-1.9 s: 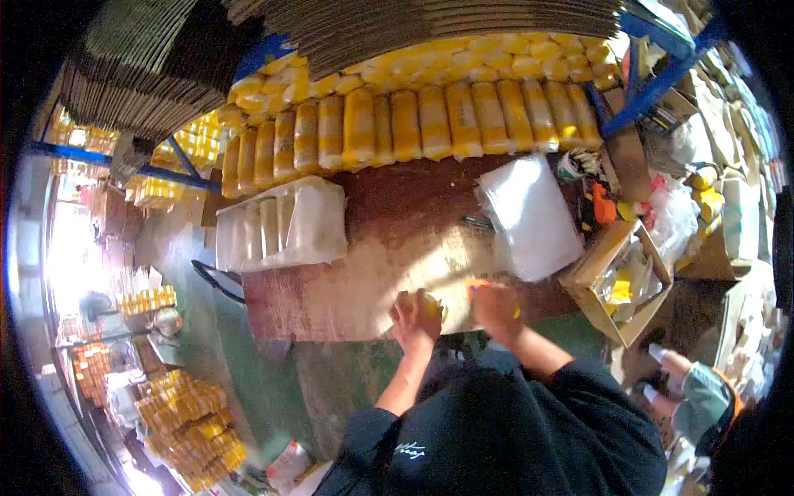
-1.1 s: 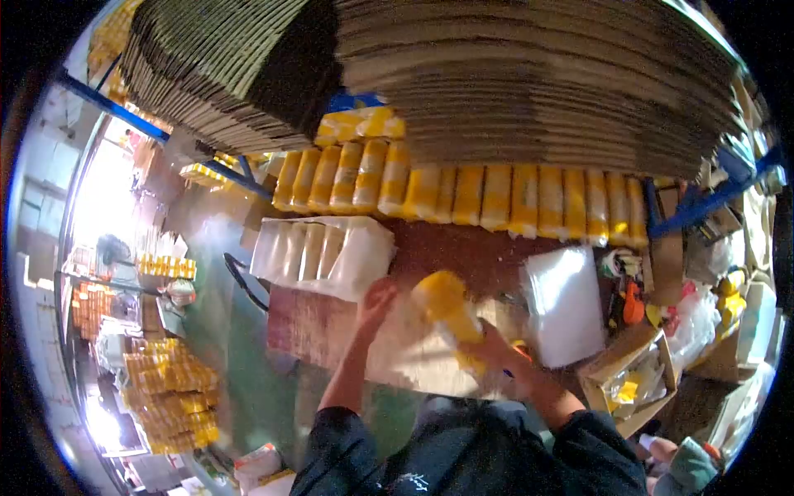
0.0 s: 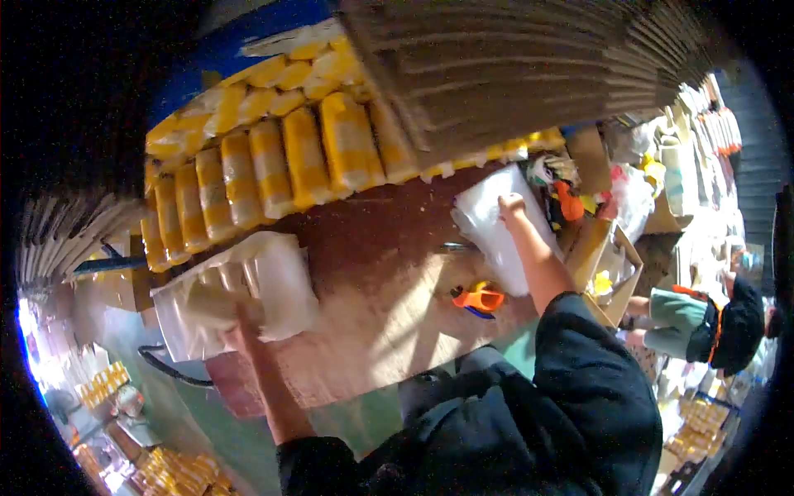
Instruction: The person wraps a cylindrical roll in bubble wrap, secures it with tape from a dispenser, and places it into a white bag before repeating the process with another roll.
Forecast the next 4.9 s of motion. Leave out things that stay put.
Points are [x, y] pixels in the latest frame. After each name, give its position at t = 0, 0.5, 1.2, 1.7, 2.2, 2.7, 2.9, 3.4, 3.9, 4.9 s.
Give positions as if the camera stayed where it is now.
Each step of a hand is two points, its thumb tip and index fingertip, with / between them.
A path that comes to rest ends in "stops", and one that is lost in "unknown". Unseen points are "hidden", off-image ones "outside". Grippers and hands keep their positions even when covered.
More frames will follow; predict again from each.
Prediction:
cream roll with green print: [218, 308] [307, 429] [519, 416] [498, 404] [449, 388] [443, 366] [420, 353] [416, 357] [427, 353] [414, 353]
clear bubble wrap sheet: [502, 226] [545, 243] [515, 349] [468, 327] [426, 380] [454, 373] [424, 361] [417, 359] [428, 354] [415, 354]
left hand: [237, 308]/[228, 305] [295, 449]/[287, 399] [526, 421]/[487, 395] [492, 409]/[484, 378] [410, 395]/[427, 373] [432, 390]/[440, 372] [414, 369]/[427, 355] [399, 378]/[397, 365] [397, 365]/[399, 358] [403, 353]/[394, 329]
right hand: [501, 198]/[497, 198] [503, 235]/[508, 230] [508, 362]/[502, 359] [503, 352]/[491, 346] [461, 400]/[452, 397] [470, 360]/[469, 359] [442, 355]/[446, 349] [447, 375]/[439, 373] [446, 376]/[448, 370] [422, 369]/[426, 338]

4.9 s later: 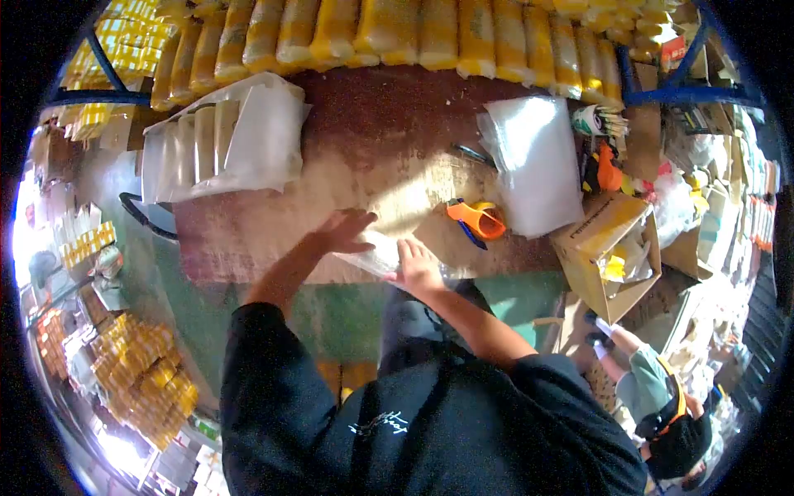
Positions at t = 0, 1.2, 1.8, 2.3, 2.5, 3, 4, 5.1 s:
orange and blue tape dispenser: [476, 221] [472, 213] [412, 221] [401, 213] [409, 221] [395, 214] [397, 218] [422, 233]
cream roll with green print: [385, 253] [376, 250] [361, 258] [349, 252] [349, 249] [345, 241] [357, 249] [349, 233]
clear bubble wrap sheet: [385, 253] [375, 253] [357, 262] [345, 256] [345, 253] [342, 245] [354, 252] [346, 236]
left hand: [372, 250]/[372, 218] [391, 242]/[363, 215] [387, 246]/[375, 221] [381, 237]/[344, 202] [384, 230]/[355, 198] [381, 227]/[349, 194] [394, 239]/[356, 200] [383, 226]/[357, 191]
right hand: [387, 274]/[403, 240] [465, 224]/[476, 216] [403, 227]/[418, 237] [391, 219]/[404, 230] [398, 223]/[412, 237] [389, 219]/[402, 232] [394, 224]/[409, 239] [421, 239]/[434, 247]

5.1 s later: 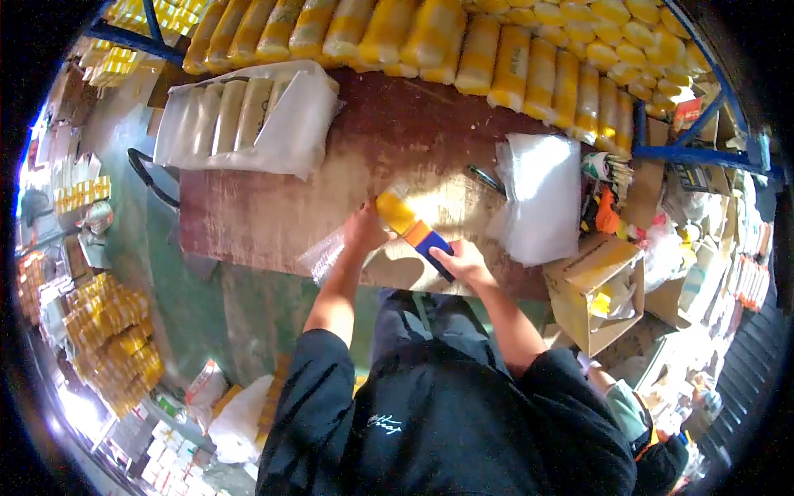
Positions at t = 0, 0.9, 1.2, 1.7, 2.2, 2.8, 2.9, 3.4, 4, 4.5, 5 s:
orange and blue tape dispenser: [429, 246] [461, 253] [433, 245] [411, 240] [410, 236] [413, 237] [407, 236] [402, 237] [406, 245] [413, 253] [446, 219]
cream roll with green print: [360, 233] [402, 215] [417, 211] [418, 205] [406, 198] [402, 192] [398, 191] [389, 196] [385, 204] [379, 202] [378, 212]
clear bubble wrap sheet: [356, 236] [399, 217] [415, 213] [416, 207] [406, 198] [402, 192] [398, 191] [389, 196] [385, 204] [380, 205] [381, 222]
left hand: [394, 232]/[375, 195] [428, 210]/[412, 179] [401, 249]/[393, 233] [401, 242]/[381, 219] [393, 240]/[370, 206] [394, 238]/[372, 211] [385, 235]/[359, 203] [394, 242]/[356, 213] [387, 250]/[359, 220] [386, 245]/[353, 205] [381, 223]/[390, 221]
right hand: [431, 250]/[440, 260] [462, 260]/[463, 269] [438, 249]/[444, 263] [409, 241]/[424, 253] [407, 233]/[417, 252] [410, 239]/[421, 253] [403, 237]/[414, 250] [398, 238]/[411, 250] [403, 250]/[415, 256] [412, 255]/[430, 256] [450, 230]/[453, 222]

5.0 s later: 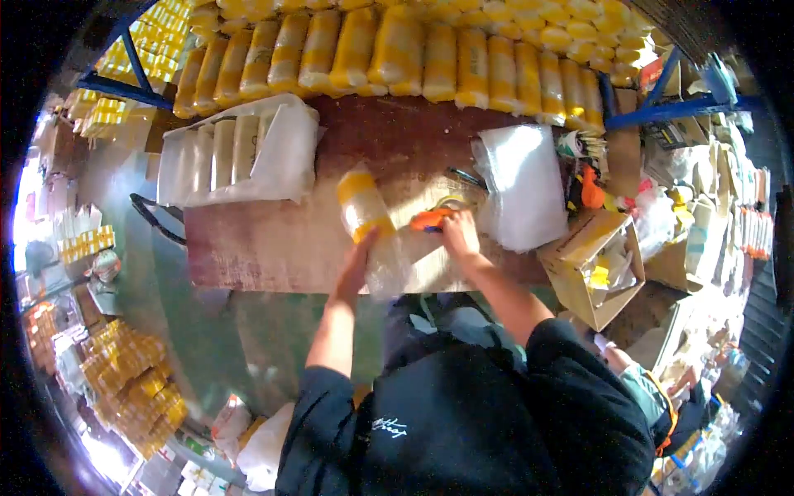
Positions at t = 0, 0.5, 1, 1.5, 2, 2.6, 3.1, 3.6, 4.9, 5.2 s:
orange and blue tape dispenser: [434, 219] [463, 223] [463, 223] [463, 223] [463, 223] [454, 220] [447, 282] [413, 264] [394, 250] [414, 247]
cream roll with green print: [368, 221] [383, 265] [397, 252] [389, 275] [395, 268] [389, 267] [388, 271] [381, 262] [350, 243] [345, 240]
clear bubble wrap sheet: [372, 229] [383, 265] [397, 252] [389, 275] [395, 268] [389, 267] [388, 271] [381, 262] [350, 243] [345, 240]
left hand: [372, 230]/[381, 228] [361, 259]/[394, 251] [371, 253]/[367, 255] [379, 285]/[381, 279] [382, 262]/[360, 247] [394, 272]/[375, 258] [395, 275]/[373, 258] [376, 255]/[360, 246] [314, 225]/[311, 214] [366, 250]/[361, 220]
right hand: [439, 229]/[441, 222] [420, 293]/[403, 278] [413, 242]/[423, 237] [392, 288]/[399, 280] [394, 273]/[408, 253] [465, 232]/[467, 212] [457, 288]/[462, 276] [418, 265]/[432, 273] [395, 253]/[415, 256] [419, 249]/[433, 251]

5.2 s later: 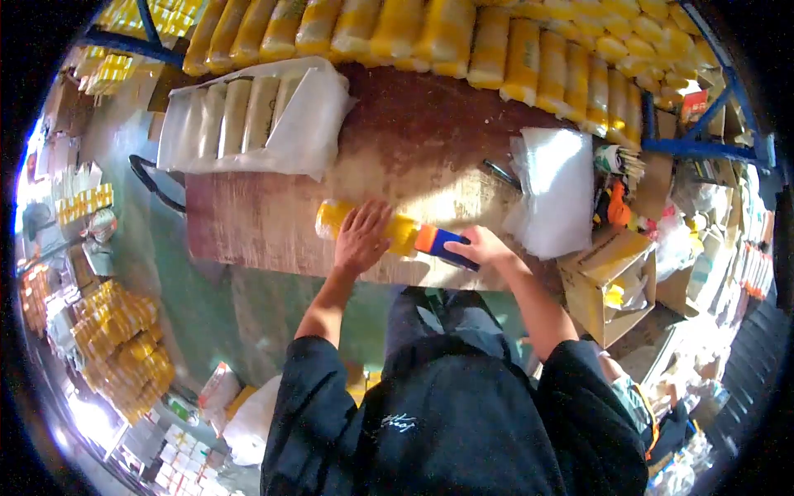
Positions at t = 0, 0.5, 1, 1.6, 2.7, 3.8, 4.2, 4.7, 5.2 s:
orange and blue tape dispenser: [443, 244] [476, 254] [441, 250] [409, 238] [503, 254] [465, 224] [486, 229] [477, 226] [477, 226]
cream roll with green print: [367, 228] [384, 230] [399, 237] [388, 224] [419, 232] [375, 239] [419, 214] [507, 85] [483, 28]
clear bubble wrap sheet: [367, 228] [384, 230] [399, 237] [388, 224] [419, 232] [375, 239] [419, 214] [507, 85] [483, 28]
left hand: [389, 240]/[388, 208] [419, 252]/[427, 214] [415, 252]/[412, 198] [374, 228]/[366, 198] [457, 250]/[465, 218] [412, 235]/[356, 239] [410, 205]/[396, 186] [449, 197]/[447, 193] [361, 281]/[366, 284]
right hand: [448, 248]/[460, 249] [482, 259]/[486, 271] [451, 260]/[459, 268] [411, 241]/[432, 239] [515, 257]/[520, 264] [469, 239]/[475, 231] [496, 248]/[510, 222] [510, 90]/[525, 79] outside

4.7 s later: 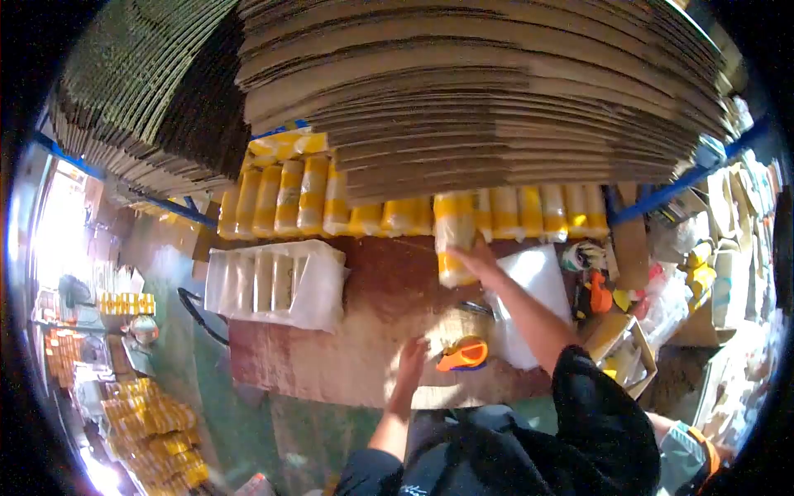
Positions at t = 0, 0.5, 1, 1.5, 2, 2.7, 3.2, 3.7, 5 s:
cream roll with green print: [455, 238] [431, 189] stops
clear bubble wrap sheet: [455, 238] [431, 189] stops
cream roll: [231, 283] [231, 283] [231, 283] [229, 283] [232, 300] [239, 329] [358, 455] [406, 477] [396, 455]
clear bubble wrap sheet: [531, 304] [531, 304] [531, 304] [531, 304] [525, 302] [537, 295] [471, 335] [449, 394] [396, 423]
left hand: [423, 340]/[424, 335] [374, 406]/[379, 409] [304, 356]/[301, 354] [248, 278]/[237, 278] [223, 273]/[215, 272] [216, 328]/[204, 320] [338, 455]/[377, 426] [401, 483]/[400, 446] [357, 432]/[387, 416]
right hand: [446, 250]/[467, 228] [389, 164]/[409, 138] [346, 179]/[363, 158] [478, 282]/[474, 279] [511, 324]/[523, 304] [550, 279]/[543, 282] [444, 358]/[448, 351] [417, 393]/[416, 402] [413, 464]/[409, 451]

